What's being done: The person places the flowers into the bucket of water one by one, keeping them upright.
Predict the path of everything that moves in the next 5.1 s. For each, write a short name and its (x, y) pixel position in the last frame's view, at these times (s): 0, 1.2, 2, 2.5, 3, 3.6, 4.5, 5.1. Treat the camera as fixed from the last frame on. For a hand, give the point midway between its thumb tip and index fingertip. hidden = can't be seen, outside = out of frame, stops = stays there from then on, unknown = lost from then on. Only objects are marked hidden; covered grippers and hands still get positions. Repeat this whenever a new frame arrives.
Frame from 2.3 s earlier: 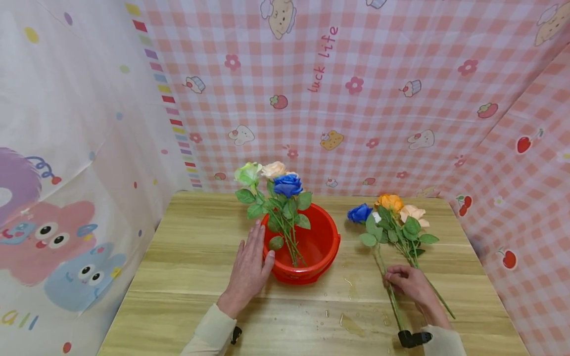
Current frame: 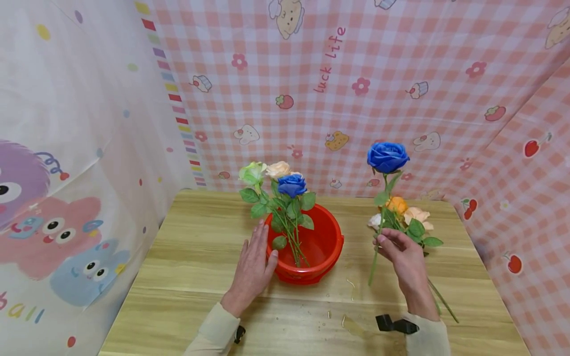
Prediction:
blue rose: (384, 203) (374, 173) (344, 173) (324, 181) (307, 192) (293, 201) (278, 209) (275, 212)
right hand: (373, 231) (357, 208) (333, 207) (319, 212) (308, 217) (299, 224) (293, 230) (292, 232)

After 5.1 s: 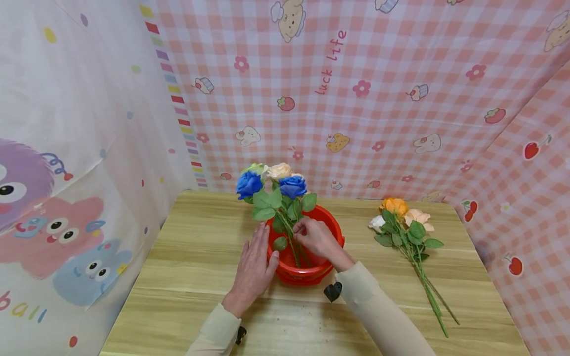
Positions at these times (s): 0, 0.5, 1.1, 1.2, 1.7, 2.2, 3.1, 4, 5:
right hand: (293, 233) (292, 232) (291, 235) (291, 236) (293, 234) (305, 226) (351, 222) (396, 232) (421, 251)

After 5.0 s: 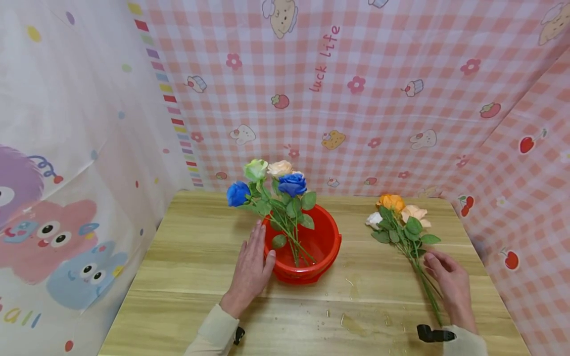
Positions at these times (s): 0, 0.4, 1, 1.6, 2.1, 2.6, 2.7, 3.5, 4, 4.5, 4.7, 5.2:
peach rose: (415, 247) (415, 247) (415, 247) (412, 246) (413, 245) (424, 238) (427, 236) (435, 226) (436, 213) (428, 200) (424, 196) (418, 187)
right hand: (418, 248) (417, 250) (414, 250) (406, 254) (408, 254) (417, 247) (418, 244) (430, 230) (433, 221) (428, 211) (425, 207) (415, 200)

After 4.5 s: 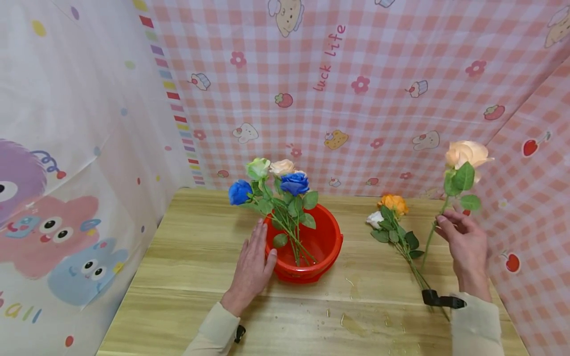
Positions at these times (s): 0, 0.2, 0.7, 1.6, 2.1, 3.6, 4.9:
peach rose: (446, 202) (444, 197) (435, 188) (412, 165) (397, 157) (343, 168) (318, 190)
right hand: (430, 213) (427, 209) (418, 201) (392, 185) (377, 177) (334, 179) (313, 195)

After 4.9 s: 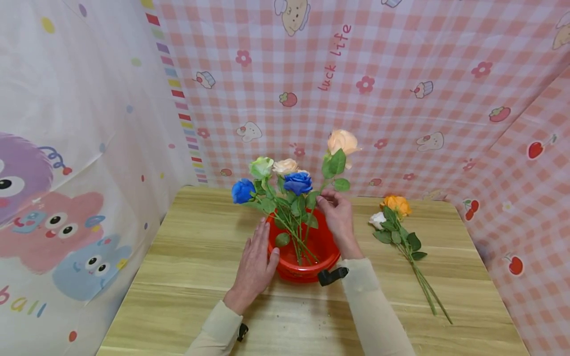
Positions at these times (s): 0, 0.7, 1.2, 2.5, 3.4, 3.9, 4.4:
peach rose: (322, 190) (315, 195) (313, 197) (312, 201) stops
right hand: (316, 195) (309, 203) (307, 204) (306, 211) (324, 212) (352, 217) (380, 225)

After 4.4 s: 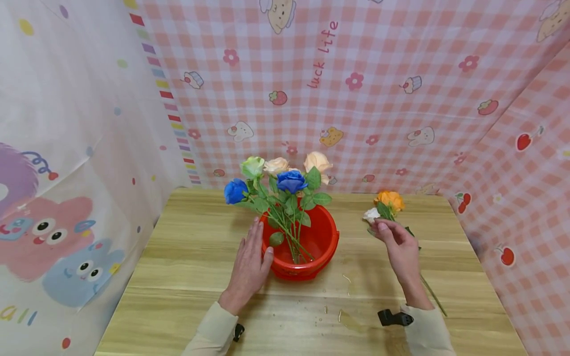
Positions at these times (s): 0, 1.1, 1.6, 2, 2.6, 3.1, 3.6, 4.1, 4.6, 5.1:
orange rose: (393, 215) (393, 215) (393, 215) (393, 215) (395, 235) (394, 237) (397, 235) (397, 227) (397, 217) (396, 199)
right hand: (373, 221) (408, 236) (407, 244) (404, 251) (400, 255) (400, 256) (404, 257) (405, 252) (404, 245) (399, 235)

